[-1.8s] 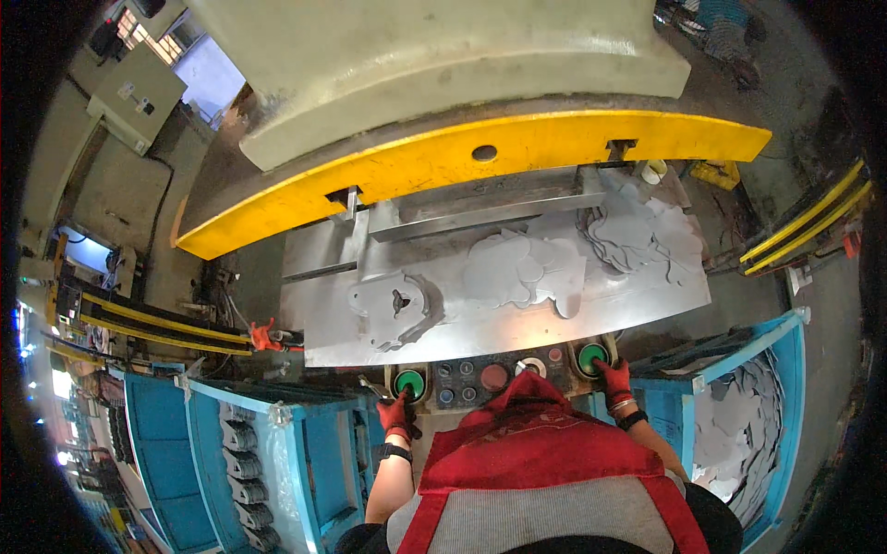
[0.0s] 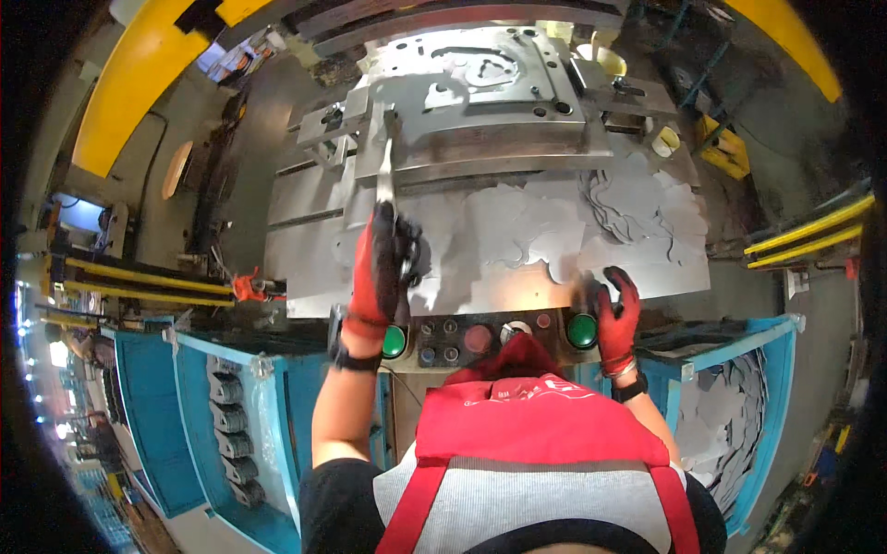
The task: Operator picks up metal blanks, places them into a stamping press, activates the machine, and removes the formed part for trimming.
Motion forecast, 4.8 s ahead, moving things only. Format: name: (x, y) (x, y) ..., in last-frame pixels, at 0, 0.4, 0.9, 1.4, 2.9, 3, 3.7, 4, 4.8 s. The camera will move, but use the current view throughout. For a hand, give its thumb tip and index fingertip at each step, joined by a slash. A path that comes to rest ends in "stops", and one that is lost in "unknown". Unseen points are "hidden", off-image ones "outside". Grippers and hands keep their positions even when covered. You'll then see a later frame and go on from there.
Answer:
metal tongs: (385, 187) (361, 324) (345, 317) (312, 304) (363, 345) (367, 338) (361, 341) (361, 341) (447, 114)
flat metal blank: (427, 94) (373, 252) (378, 252) (378, 252) (378, 252) (378, 252) (378, 252) (378, 252) hidden
flat metal blank: hidden (505, 235) (495, 263) (581, 211) (474, 69) stops
left hand: (376, 210)/(407, 229) (362, 350)/(384, 359) (347, 338)/(368, 344) (312, 326)/(335, 328) (382, 351)/(375, 352) (385, 349)/(374, 349) (387, 345)/(365, 349) (380, 346)/(365, 349) (437, 125)/(464, 153)
right hand: (602, 294)/(611, 275) (474, 273)/(486, 231) (492, 312)/(487, 287) (616, 206)/(617, 185) (608, 330)/(619, 321) (602, 332)/(615, 323) (582, 331)/(611, 324) (583, 332)/(605, 321) (584, 332)/(605, 321)

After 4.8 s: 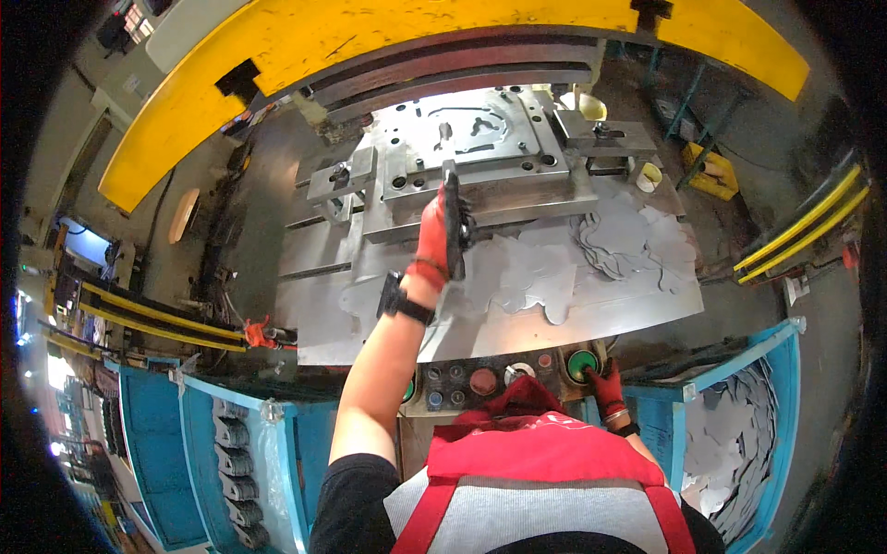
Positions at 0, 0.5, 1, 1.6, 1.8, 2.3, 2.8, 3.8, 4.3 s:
metal tongs: (449, 173) (399, 216) (371, 367) (354, 361) (338, 356) (313, 348) (294, 368) (370, 398) (370, 396)
flat metal blank: (468, 129) (436, 146) (379, 306) stops
flat metal blank: hidden hidden (509, 280) (487, 334) (528, 280) (607, 235) (484, 133) (473, 129) (473, 129)
left hand: (440, 184)/(465, 208) (392, 240)/(420, 264) (372, 389)/(392, 398) (350, 378)/(377, 384) (338, 377)/(364, 384) (315, 366)/(341, 368) (299, 390)/(322, 387) (388, 401)/(382, 402) (397, 392)/(377, 396)
right hand: (586, 370)/(606, 358) (590, 340)/(606, 315) (467, 304)/(484, 265) (479, 378)/(464, 345) (524, 329)/(515, 297) (645, 263)/(644, 260) (507, 117)/(521, 100) (606, 369)/(616, 363) (583, 372)/(612, 359)

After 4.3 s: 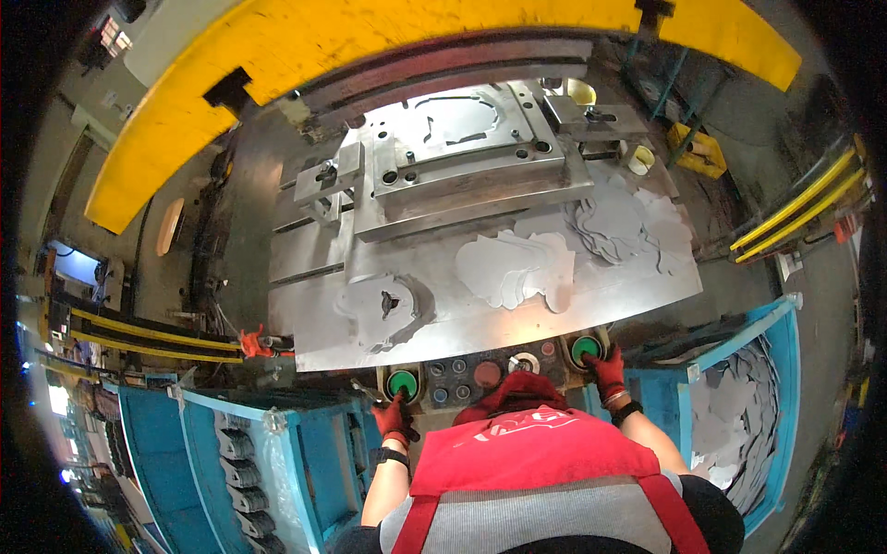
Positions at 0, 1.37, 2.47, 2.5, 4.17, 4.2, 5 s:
metal tongs: (371, 397) (369, 393) (456, 164) (452, 164) (356, 347) (356, 347) (358, 339)
flat metal blank: (456, 119) hidden (457, 118) (460, 118) (381, 306) stops
flat metal blank: hidden hidden hidden hidden (490, 345) (490, 345) (565, 279)
left hand: (399, 391)/(379, 397) (401, 388)/(383, 397) (443, 161)/(469, 186) (439, 162)/(466, 186) (358, 368)/(382, 375) (358, 367)/(381, 374) (363, 361)/(386, 366)
right hand: (584, 357)/(612, 343) (586, 353)/(611, 342) (601, 361)/(609, 352) (603, 360)/(614, 350) (479, 350)/(476, 332) (480, 351)/(474, 333) (601, 302)/(596, 292)

